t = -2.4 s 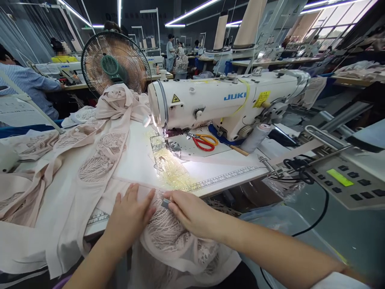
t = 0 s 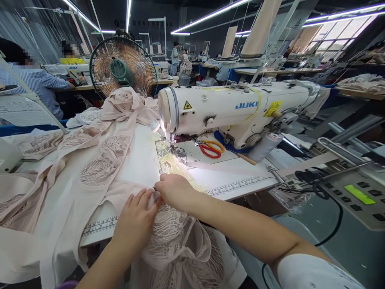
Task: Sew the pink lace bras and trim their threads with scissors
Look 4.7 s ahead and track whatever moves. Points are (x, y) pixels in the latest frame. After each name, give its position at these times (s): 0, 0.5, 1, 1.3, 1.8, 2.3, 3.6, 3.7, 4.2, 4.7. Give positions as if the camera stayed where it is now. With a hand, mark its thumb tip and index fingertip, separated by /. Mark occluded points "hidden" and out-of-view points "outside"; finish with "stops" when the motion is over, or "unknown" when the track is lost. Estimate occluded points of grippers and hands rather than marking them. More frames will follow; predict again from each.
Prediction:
small gray metal blade: hidden hidden (166, 190) (165, 191) (170, 199) (177, 209) (163, 192) (163, 191) (163, 192) (177, 196)
left hand: (145, 212)/(162, 196) (146, 211)/(162, 196) (145, 212)/(162, 196) (145, 210)/(161, 196) (145, 210)/(162, 196) (147, 200)/(154, 197) (163, 217)/(165, 199) stops
right hand: (164, 193)/(161, 194) (164, 192)/(161, 193) (174, 192)/(174, 195) (172, 192)/(172, 196) (184, 196)/(182, 199) (183, 213)/(180, 218) (167, 195)/(166, 196) (170, 195)/(168, 198) (171, 194)/(171, 198) (183, 200)/(185, 204)

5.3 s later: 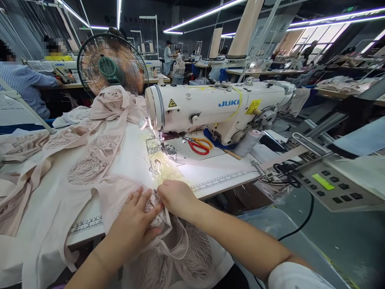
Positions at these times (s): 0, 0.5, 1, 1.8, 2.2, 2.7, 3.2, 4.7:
small gray metal blade: (166, 193) (167, 194) (169, 197) (176, 200) (180, 202) (185, 223) (187, 199) hidden
left hand: (153, 225)/(163, 203) (150, 223)/(165, 204) (150, 219)/(166, 203) (151, 217)/(164, 203) (154, 220)/(163, 203) (160, 207)/(158, 208) (161, 220)/(172, 205) (163, 219)/(169, 206)
right hand: (162, 194)/(163, 197) (173, 200)/(174, 203) (177, 205)/(175, 207) (172, 203)/(170, 205) (186, 204)/(189, 213) (187, 223)/(192, 229) (191, 200)/(194, 207) (171, 200)/(171, 201)

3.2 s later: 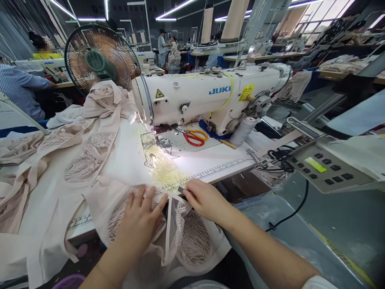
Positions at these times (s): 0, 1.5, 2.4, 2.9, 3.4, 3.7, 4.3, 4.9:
pink lace bra: (165, 233) (165, 231) (165, 237) (161, 241) (159, 242) (154, 246) (150, 238) (158, 234)
left hand: (157, 212)/(167, 197) (158, 211)/(164, 198) (155, 212)/(159, 196) (145, 211)/(158, 200) (143, 225)/(160, 217) (137, 220)/(146, 213) (130, 207)/(137, 199) (129, 210)/(136, 205)
right hand: (185, 191)/(188, 198) (165, 192)/(166, 193) (165, 192)/(163, 192) (164, 186)/(163, 186) (149, 196)/(152, 189) (143, 194)/(144, 192) (147, 196)/(147, 200) (185, 156)/(185, 160)

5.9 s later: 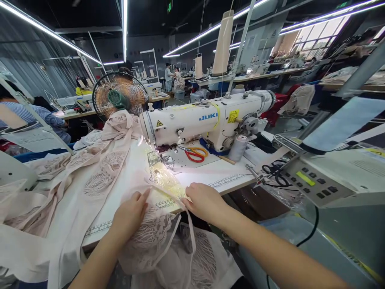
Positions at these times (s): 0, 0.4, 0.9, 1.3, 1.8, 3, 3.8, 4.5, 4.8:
pink lace bra: (165, 239) (162, 238) (162, 245) (168, 238) (169, 232) (150, 242) (140, 233) stops
red and orange scissors: (192, 153) (192, 153) (192, 153) (192, 153) (192, 153) (198, 156) (162, 231) stops
left hand: (144, 201)/(147, 191) (148, 202)/(151, 189) (148, 203)/(147, 189) (143, 212)/(147, 216) (165, 213)/(159, 199) (130, 208)/(126, 209) (128, 211)/(126, 201) stops
right hand: (183, 198)/(189, 200) (156, 184)/(155, 186) (198, 171)/(198, 175) (215, 190)/(210, 194) (209, 161)/(207, 153) (203, 163)/(204, 161) (163, 228)/(152, 248) (167, 223)/(155, 243) (167, 223)/(154, 245)

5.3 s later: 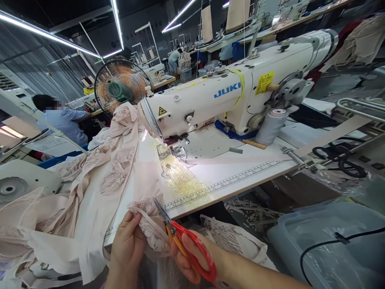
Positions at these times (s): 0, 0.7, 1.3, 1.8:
pink lace bra: (156, 237) (156, 237) (155, 237) (166, 244)
red and orange scissors: (182, 237) (181, 236) (177, 234) (215, 197)
left hand: (142, 214)/(137, 206) (142, 214)/(137, 205) (144, 215)/(139, 214) (143, 216)/(137, 210)
right hand: (183, 233)/(173, 253) (181, 230)/(173, 251) (176, 230)/(169, 246) (204, 192)/(207, 203)

